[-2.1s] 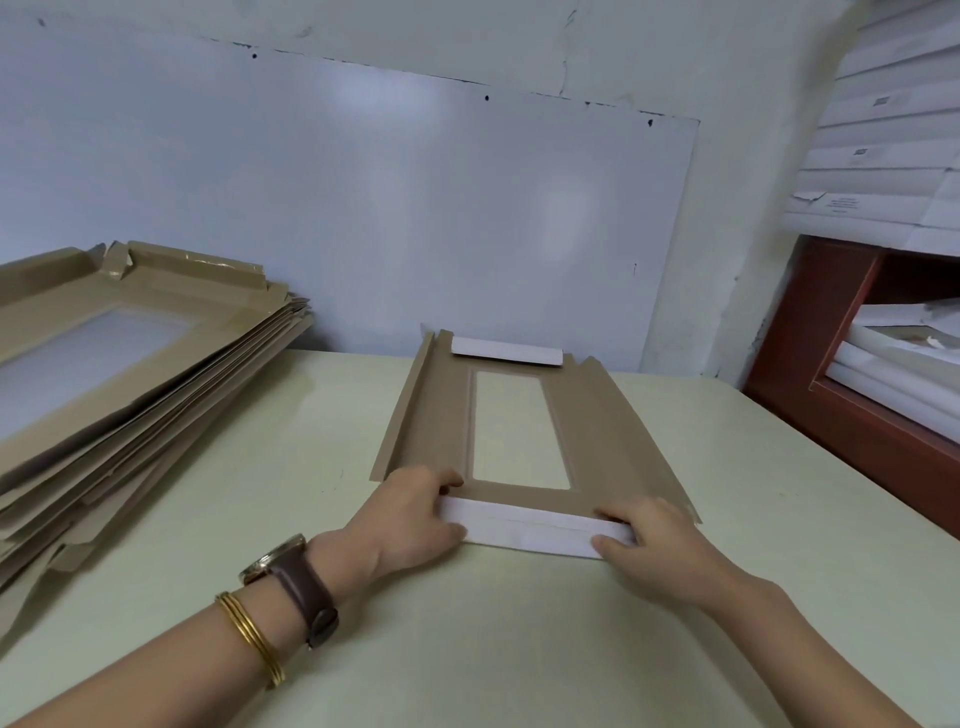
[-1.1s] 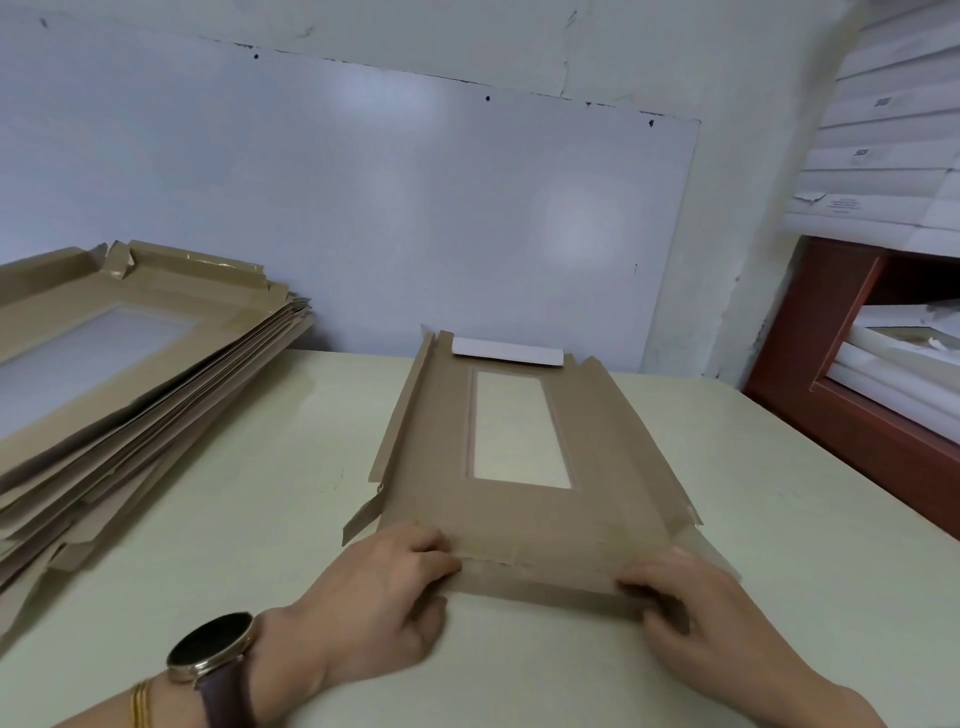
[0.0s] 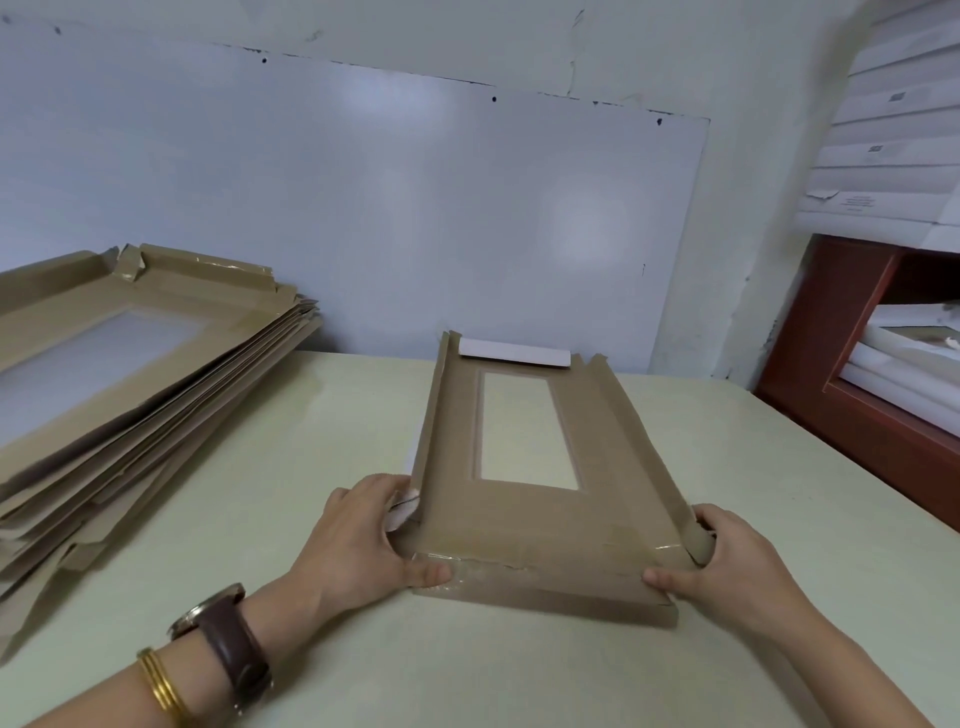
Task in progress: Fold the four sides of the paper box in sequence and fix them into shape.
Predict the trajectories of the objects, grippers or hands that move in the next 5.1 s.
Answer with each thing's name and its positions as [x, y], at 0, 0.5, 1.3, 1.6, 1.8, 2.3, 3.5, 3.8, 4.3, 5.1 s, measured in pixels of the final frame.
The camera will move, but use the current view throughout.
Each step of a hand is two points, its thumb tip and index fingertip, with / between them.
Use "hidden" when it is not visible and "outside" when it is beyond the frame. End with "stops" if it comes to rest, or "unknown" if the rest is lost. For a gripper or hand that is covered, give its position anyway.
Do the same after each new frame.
left hand: [460, 569]/[416, 474] [456, 572]/[429, 490] [457, 566]/[444, 522] [440, 563]/[434, 535] [440, 532]/[418, 546] [444, 570]/[438, 519] [410, 532]/[430, 537] [412, 531]/[427, 527] [420, 497]/[419, 517] [422, 521]/[417, 517]
right hand: [640, 579]/[667, 527] [659, 533]/[650, 506] [686, 561]/[639, 552] [683, 588]/[637, 542] [678, 587]/[637, 548] [673, 567]/[647, 549] [626, 571]/[640, 553] [617, 580]/[637, 553] [609, 593]/[637, 556] [608, 594]/[637, 559]

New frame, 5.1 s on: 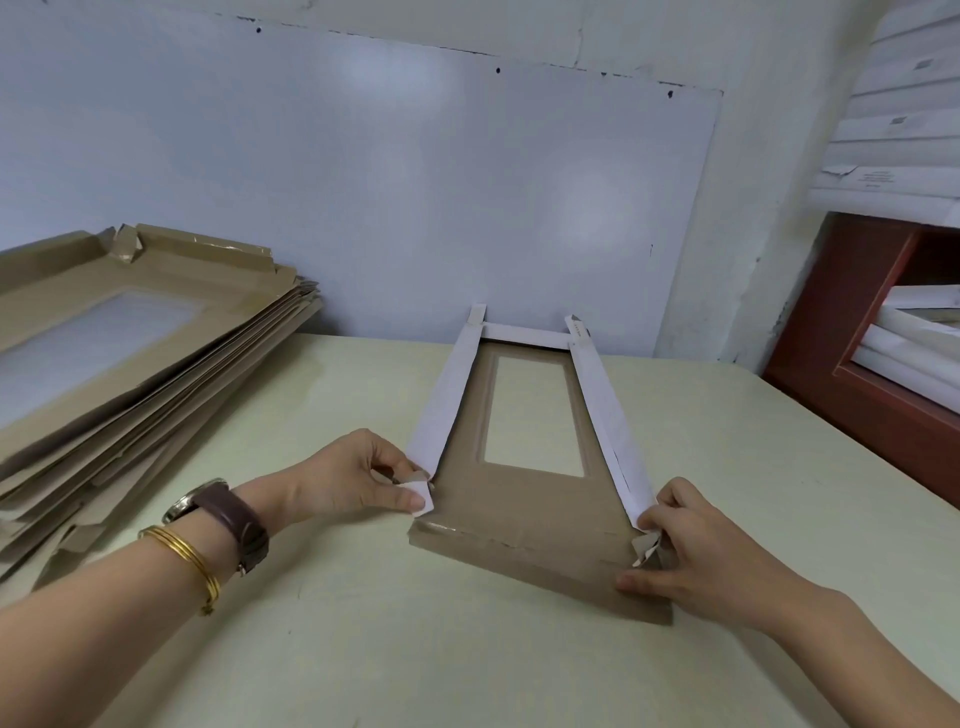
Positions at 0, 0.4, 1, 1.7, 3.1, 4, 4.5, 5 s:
white and brown paper box with window: [534, 441] [532, 443] [533, 440] [532, 437] [526, 423] stops
left hand: [424, 505]/[419, 501] [439, 467]/[403, 482] [469, 486]/[429, 484] [471, 489]/[424, 483] [444, 491]/[404, 495] [448, 534]/[421, 517] [452, 487]/[443, 451] [449, 510]/[458, 484]
right hand: [612, 578]/[642, 543] [612, 580]/[635, 536] [669, 603]/[633, 533] [620, 534]/[648, 537] [632, 514]/[664, 535] [628, 518]/[651, 536] [629, 487]/[630, 484] [620, 525]/[612, 520]

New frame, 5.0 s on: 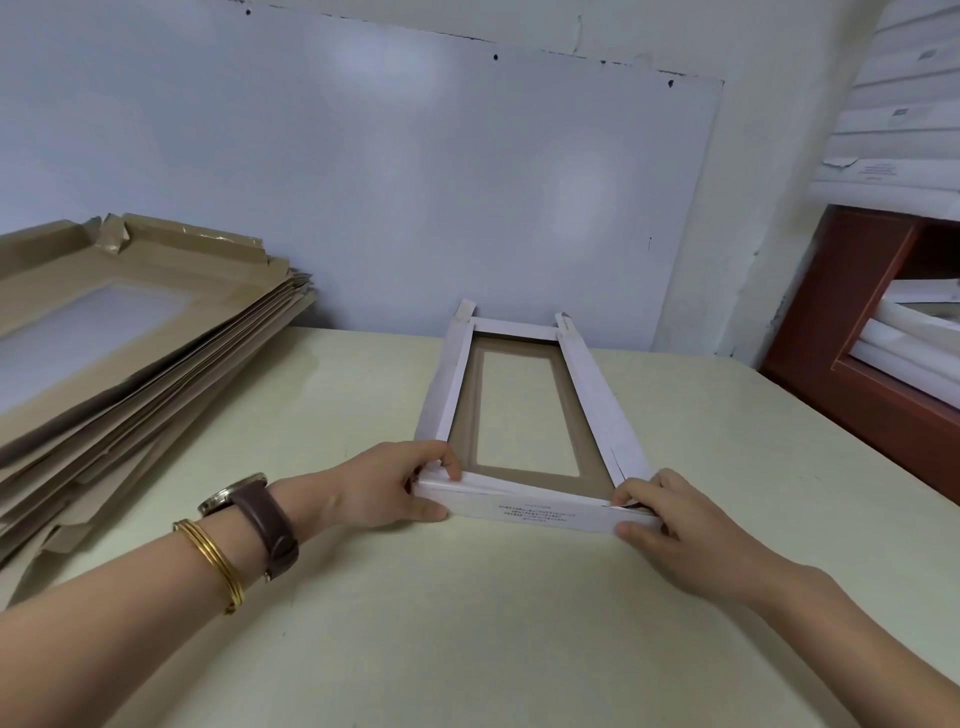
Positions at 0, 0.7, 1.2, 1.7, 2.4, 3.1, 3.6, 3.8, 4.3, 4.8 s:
left hand: [448, 507]/[456, 481] [508, 513]/[491, 501] [573, 511]/[584, 507] [573, 509]/[581, 513] [574, 514]/[585, 525] [573, 513]/[576, 519] [491, 506]/[499, 499] [478, 502]/[476, 502] [440, 437]/[470, 459] [448, 463]/[460, 480]
right hand: [620, 521]/[613, 516] [625, 515]/[656, 517] [617, 512]/[629, 530] [643, 490]/[631, 511] [629, 492]/[637, 498] [598, 502]/[618, 511] [589, 516]/[592, 525] [567, 513]/[579, 522] [499, 500]/[523, 512] [499, 500]/[520, 510]

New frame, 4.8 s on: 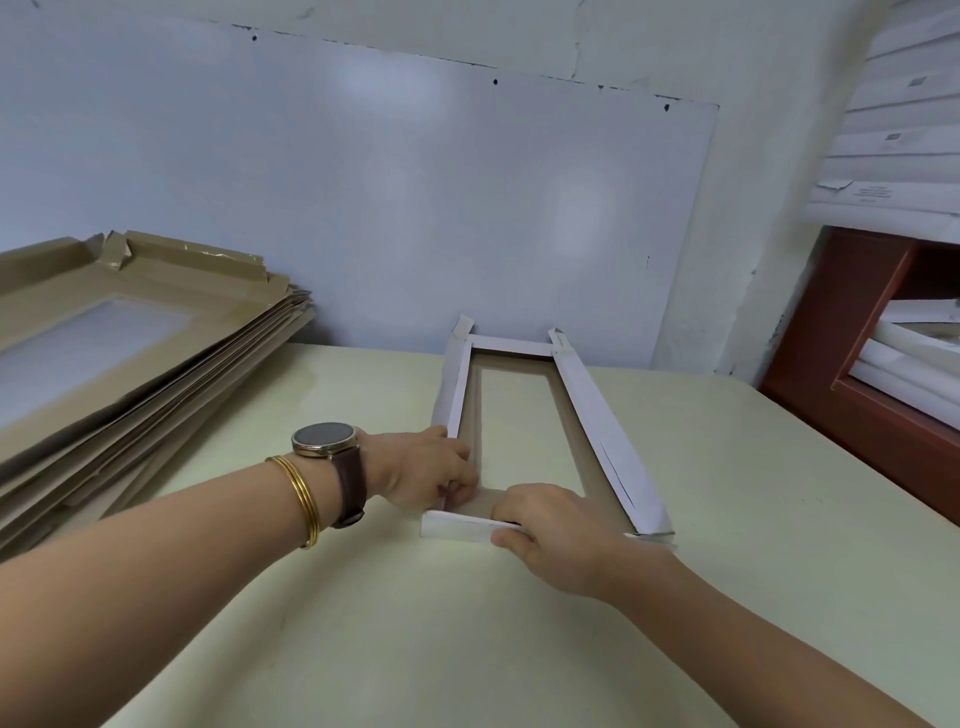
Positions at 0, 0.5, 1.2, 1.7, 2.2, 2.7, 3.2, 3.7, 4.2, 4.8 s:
white and brown paper box with window: [528, 437] [530, 439] [530, 440] [519, 438] [511, 440] [535, 422] [529, 439] [515, 436] [489, 444] [506, 478]
left hand: [444, 484]/[456, 501] [448, 494]/[446, 501] [491, 532]/[451, 519] [437, 531]/[436, 518] [394, 507]/[404, 500] [487, 530]/[465, 512] [373, 487]/[385, 494] [334, 457]/[347, 468] [488, 501]/[510, 487] [452, 520]/[493, 536]
right hand: [495, 524]/[517, 534] [495, 525]/[518, 536] [493, 526]/[482, 530] [559, 520]/[562, 529] [620, 507]/[600, 512] [476, 506]/[497, 507] [591, 492]/[598, 502] [616, 503]/[639, 508] [545, 509]/[562, 523] [598, 495]/[596, 488]

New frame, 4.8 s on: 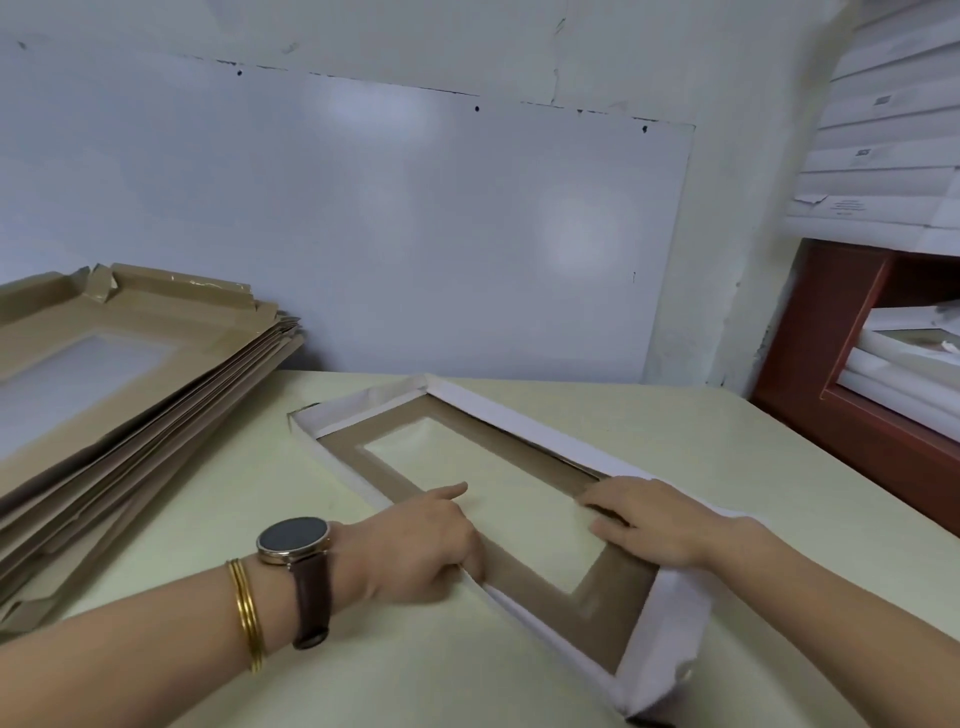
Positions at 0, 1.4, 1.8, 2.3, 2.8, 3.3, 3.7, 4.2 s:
white and brown paper box with window: [498, 503] [534, 467] [535, 473] [535, 474] [537, 473] [537, 475] [538, 484] [520, 464]
left hand: [444, 550]/[487, 564] [477, 535]/[495, 549] [480, 527]/[474, 548] [465, 536]/[456, 557] [496, 549]/[458, 557] [466, 593]/[457, 593] [432, 641]/[437, 661] [486, 589]/[432, 591]
right hand: [592, 516]/[591, 509] [599, 563]/[594, 560] [608, 583]/[638, 565] [605, 589]/[627, 575] [609, 605]/[624, 577] [608, 598]/[636, 586] [610, 654]/[636, 632] [566, 587]/[605, 589]

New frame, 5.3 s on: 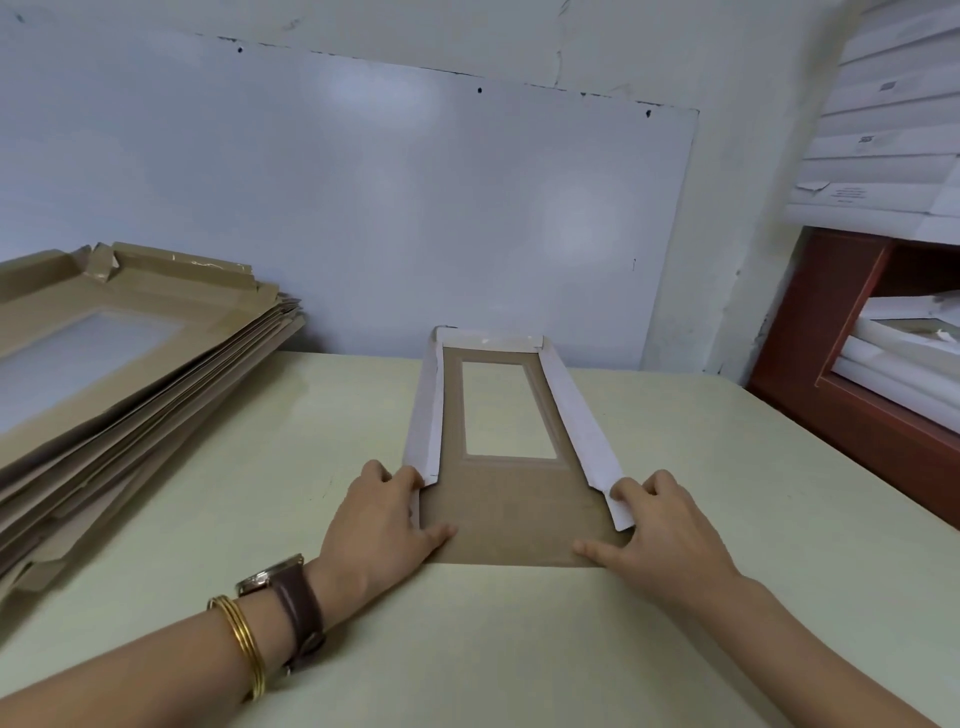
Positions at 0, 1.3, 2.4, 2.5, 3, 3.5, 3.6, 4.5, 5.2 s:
white and brown paper box with window: [510, 438] [510, 435] [511, 433] [511, 433] [512, 431] [510, 424] [511, 423] [515, 417] [516, 418]
left hand: [457, 518]/[427, 480] [446, 536]/[445, 496] [450, 466]/[443, 459] [448, 466]/[441, 459] [465, 502]/[450, 480] [426, 503]/[442, 487] [427, 502]/[443, 489] [446, 459]/[443, 448] [454, 453]/[459, 439]
right hand: [571, 538]/[607, 495] [608, 507]/[611, 506] [620, 485]/[606, 493] [621, 481]/[607, 491] [587, 528]/[581, 484] [625, 510]/[580, 476] [624, 511]/[584, 483] [600, 482]/[611, 454] [598, 466]/[592, 472]

